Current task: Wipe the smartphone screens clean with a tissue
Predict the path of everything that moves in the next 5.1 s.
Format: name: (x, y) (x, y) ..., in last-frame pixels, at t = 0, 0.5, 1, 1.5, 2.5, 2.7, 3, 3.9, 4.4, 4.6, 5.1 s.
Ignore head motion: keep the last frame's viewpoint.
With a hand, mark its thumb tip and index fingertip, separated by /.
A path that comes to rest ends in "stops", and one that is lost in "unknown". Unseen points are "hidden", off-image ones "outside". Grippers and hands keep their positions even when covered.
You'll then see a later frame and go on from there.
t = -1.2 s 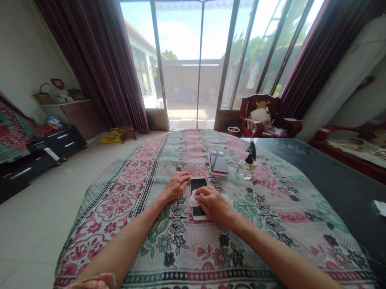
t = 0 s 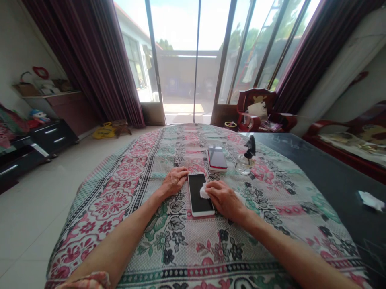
white smartphone with black screen: (200, 193) (200, 193) (200, 193) (200, 193) (200, 193) (200, 193) (201, 193) (193, 194) stops
white tissue: (204, 192) (202, 191) (196, 177) (199, 211) (196, 211) (206, 198) (209, 198) (197, 189) (196, 187) stops
left hand: (186, 177)/(191, 175) (187, 177)/(191, 175) (187, 177)/(191, 174) (186, 177)/(191, 174) (186, 176)/(191, 175) (183, 174)/(187, 173) (186, 179)/(191, 178) (198, 214)/(189, 196) (193, 217)/(183, 202) stops
right hand: (208, 193)/(203, 195) (205, 191)/(201, 194) (200, 179)/(196, 180) (205, 211)/(198, 215) (201, 209)/(196, 214) (211, 198)/(206, 202) (215, 196)/(209, 198) (201, 189)/(198, 190) (197, 185)/(197, 189) stops

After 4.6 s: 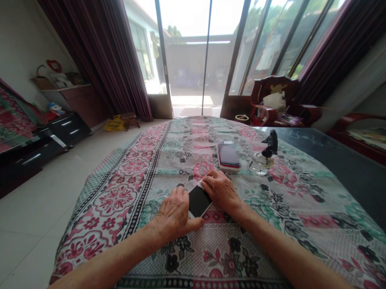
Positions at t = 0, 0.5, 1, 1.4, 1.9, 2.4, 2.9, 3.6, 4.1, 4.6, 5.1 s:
white smartphone with black screen: (199, 198) (199, 198) (198, 198) (198, 199) (197, 200) (197, 200) (204, 198) (209, 197) stops
white tissue: (201, 185) (204, 185) (201, 186) (200, 184) (199, 186) (199, 185) (206, 183) (191, 197) (188, 202) stops
left hand: (201, 218)/(190, 203) (201, 218)/(190, 203) (201, 218)/(190, 203) (201, 217)/(190, 203) (202, 218)/(190, 202) (201, 218)/(190, 202) (201, 219)/(194, 199) (198, 220)/(188, 201) (190, 212)/(185, 202) (180, 197)/(187, 198) (179, 196)/(189, 198)
right hand: (203, 180)/(204, 185) (204, 183)/(203, 188) (203, 184)/(203, 189) (200, 181)/(201, 188) (201, 183)/(201, 190) (201, 184)/(202, 191) (208, 179)/(207, 184) (196, 192)/(199, 200) (192, 198)/(194, 204) stops

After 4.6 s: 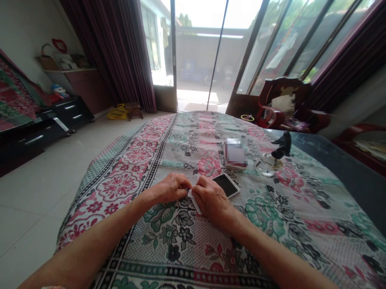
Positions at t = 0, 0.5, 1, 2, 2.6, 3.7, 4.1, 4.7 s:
white smartphone with black screen: (215, 193) (215, 192) (214, 193) (211, 195) (211, 194) (223, 188) stops
white tissue: (193, 197) (193, 198) (196, 204) (202, 193) (205, 187) (201, 189) (201, 181) (203, 185)
left hand: (184, 191)/(191, 192) (183, 189)/(193, 192) (184, 190)/(193, 192) (187, 193)/(192, 192) (202, 216)/(194, 194) (198, 199)/(201, 178) stops
right hand: (195, 191)/(198, 199) (194, 193)/(196, 201) (198, 200)/(201, 208) (203, 190)/(203, 193) (207, 184)/(207, 187) (204, 188)/(204, 192) (204, 181)/(205, 186) (203, 186)/(205, 191)

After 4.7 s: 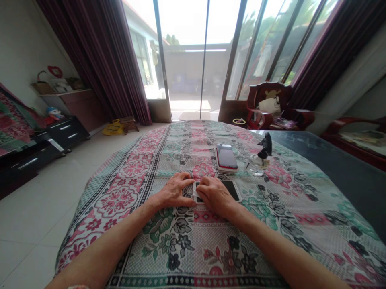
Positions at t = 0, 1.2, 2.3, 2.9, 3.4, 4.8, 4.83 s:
white tissue: (197, 191) (196, 200) (195, 201) (197, 196) (199, 188) (202, 185) (205, 185)
left hand: (194, 205)/(196, 184) (194, 206)/(196, 185) (191, 201)/(197, 184) (189, 199)/(197, 184) (194, 205)/(196, 182) stops
right hand: (198, 192)/(200, 197) (197, 197)/(201, 203) (197, 200)/(199, 205) (199, 194)/(201, 199) (200, 190)/(202, 193) (206, 184)/(206, 186) (209, 183)/(209, 185)

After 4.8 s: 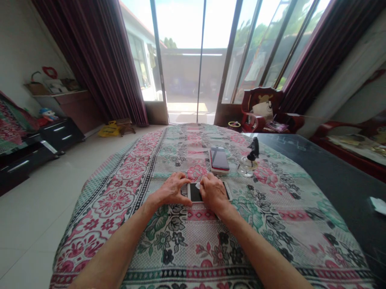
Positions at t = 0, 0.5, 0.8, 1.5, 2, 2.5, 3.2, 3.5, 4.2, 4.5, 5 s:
white tissue: (198, 185) (190, 188) (209, 186) (205, 185) (192, 187) (209, 182) (193, 201) (213, 200) (191, 187) (193, 196) (194, 192)
right hand: (203, 184)/(203, 186) (194, 187)/(194, 189) (213, 182)/(213, 184) (209, 181)/(209, 184) (196, 183)/(196, 186) (210, 181)/(212, 186) (194, 201)/(195, 205) (215, 198)/(214, 203) (192, 187)/(191, 190) (193, 192)/(196, 197) (192, 195)/(194, 199)

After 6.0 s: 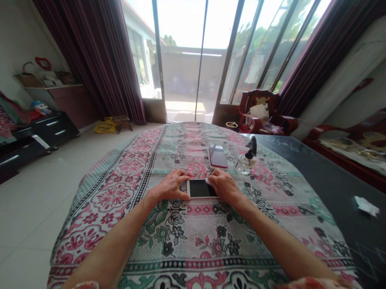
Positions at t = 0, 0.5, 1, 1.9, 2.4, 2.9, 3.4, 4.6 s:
white tissue: (208, 181) (211, 183) (200, 186) (218, 188) (215, 192) (208, 187) (201, 187) (221, 190)
right hand: (209, 180)/(211, 186) (213, 183)/(214, 188) (201, 187)/(203, 191) (221, 185)/(222, 191) (216, 189)/(219, 196) (209, 186)/(210, 190) (204, 191)/(203, 191) (223, 190)/(222, 194)

